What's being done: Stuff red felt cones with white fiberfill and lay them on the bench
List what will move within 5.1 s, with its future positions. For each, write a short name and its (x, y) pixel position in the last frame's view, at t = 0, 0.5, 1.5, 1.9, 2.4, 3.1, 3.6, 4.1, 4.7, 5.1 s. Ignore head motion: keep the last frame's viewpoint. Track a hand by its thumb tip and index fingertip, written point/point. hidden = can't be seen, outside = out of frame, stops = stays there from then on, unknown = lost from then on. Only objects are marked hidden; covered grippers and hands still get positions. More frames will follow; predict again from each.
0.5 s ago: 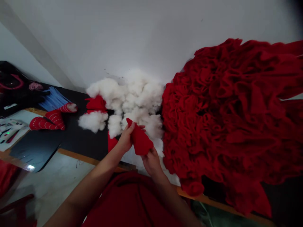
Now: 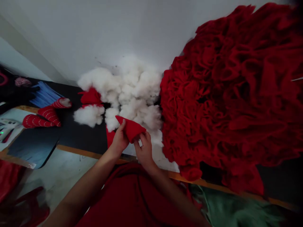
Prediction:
red felt cone: (132, 129) (136, 128) (137, 131) (132, 124) (131, 125) (112, 132) (122, 124) (127, 122) stops
left hand: (126, 120)/(129, 122) (133, 124)/(135, 122) (130, 123)/(135, 125) (127, 117)/(133, 116) (129, 120)/(133, 114) (108, 120)/(111, 120) (118, 117)/(121, 115) (126, 117)/(127, 113) (127, 116)/(129, 111) (126, 117)/(129, 111)
right hand: (135, 139)/(134, 131) (140, 131)/(140, 125) (144, 132)/(138, 127) (136, 141)/(133, 130) (130, 140)/(129, 126) (142, 138)/(138, 131) (142, 137)/(139, 129) (130, 139)/(123, 132) (134, 128)/(133, 118) (133, 134)/(126, 125)

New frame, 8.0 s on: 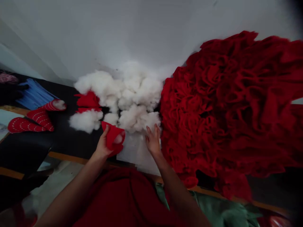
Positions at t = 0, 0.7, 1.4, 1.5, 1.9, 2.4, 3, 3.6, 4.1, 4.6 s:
red felt cone: (114, 137) (146, 129) (147, 129) (148, 129) (144, 129) (144, 131) (144, 130) (144, 132) (141, 129) (144, 131)
white fiberfill clump: (152, 120) (155, 121) (156, 123) (158, 125) (162, 139) (142, 140) (139, 134) (144, 139) stops
left hand: (109, 126)/(115, 127) (148, 124)/(150, 126) (149, 123)/(151, 125) (149, 122)/(151, 124) (146, 119)/(150, 125) (145, 122)/(148, 127) (137, 134)/(136, 128) (136, 137)/(138, 135) (132, 133)/(134, 129) unknown
right hand: (147, 137)/(146, 129) (154, 130)/(150, 128) (156, 132)/(155, 129) (159, 133)/(158, 130) (165, 145)/(165, 139) (147, 139)/(154, 128) (145, 137)/(146, 132) (149, 136)/(150, 130) (146, 137)/(145, 131) (149, 135)/(150, 131)

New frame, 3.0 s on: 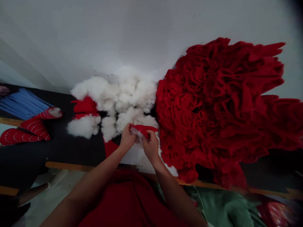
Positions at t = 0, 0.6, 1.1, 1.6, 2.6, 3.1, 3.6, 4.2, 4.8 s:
red felt cone: (143, 130) (143, 131) (140, 129) (143, 130) (141, 132) (139, 129) (139, 130) (136, 129) (133, 131)
white fiberfill clump: (139, 134) (144, 138) (143, 138) (143, 137) (141, 139) (138, 139) (139, 138) (136, 138) (135, 131)
left hand: (137, 134)/(136, 128) (137, 137)/(138, 135) (132, 133)/(134, 130) unknown

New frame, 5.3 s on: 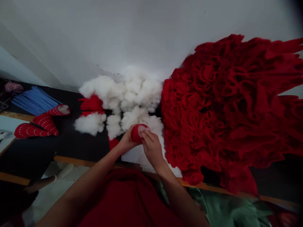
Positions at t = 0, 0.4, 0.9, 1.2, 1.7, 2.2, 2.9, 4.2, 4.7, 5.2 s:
red felt cone: (137, 133) (137, 134) (139, 133) (134, 127) (134, 127) (135, 129) (135, 128) (136, 131) (132, 129) (135, 127)
left hand: (143, 143)/(138, 126) (143, 145)/(139, 127) (130, 141)/(132, 121) (129, 122)/(132, 121) (132, 121)/(138, 123) (135, 124)/(139, 125) (134, 123)/(138, 124) (137, 130)/(137, 127) (137, 129)/(134, 126) (138, 132)/(137, 127)
right hand: (144, 138)/(140, 133) (142, 141)/(140, 135) (151, 129)/(150, 130) (148, 133)/(147, 131) (143, 138)/(141, 130) (144, 139)/(141, 135) (147, 138)/(146, 133) (142, 138)/(141, 127) (144, 138)/(143, 130) (139, 139)/(140, 130)

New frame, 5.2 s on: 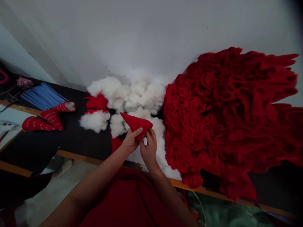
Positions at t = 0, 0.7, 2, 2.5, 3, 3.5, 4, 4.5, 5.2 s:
red felt cone: (139, 125) (135, 129) (188, 153) (249, 196) outside outside (209, 216) hidden hidden
left hand: (142, 129)/(141, 125) (136, 128)/(137, 126) (194, 164)/(189, 146) (278, 204)/(256, 183) outside (215, 221)/(203, 208) (189, 204)/(181, 196) (156, 171)/(154, 167) (120, 152)/(118, 144)
right hand: (143, 137)/(144, 128) (145, 133)/(146, 130) (213, 175)/(207, 172) outside outside outside (185, 205)/(184, 204) (159, 183)/(157, 179) (125, 152)/(123, 146)

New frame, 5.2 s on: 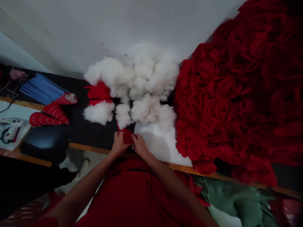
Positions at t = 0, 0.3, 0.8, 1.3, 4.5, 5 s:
red felt cone: (126, 136) (126, 136) (146, 132) (134, 130) (160, 141) (158, 144)
left hand: (129, 143)/(126, 135) (131, 141)/(133, 142) (133, 126)/(139, 125) (135, 118)/(137, 120) (163, 125)/(163, 119) (167, 136)/(166, 123)
right hand: (134, 143)/(132, 137) (136, 140)/(133, 137) (151, 130)/(149, 128) (165, 126)/(164, 123) (149, 124)/(148, 115) unknown

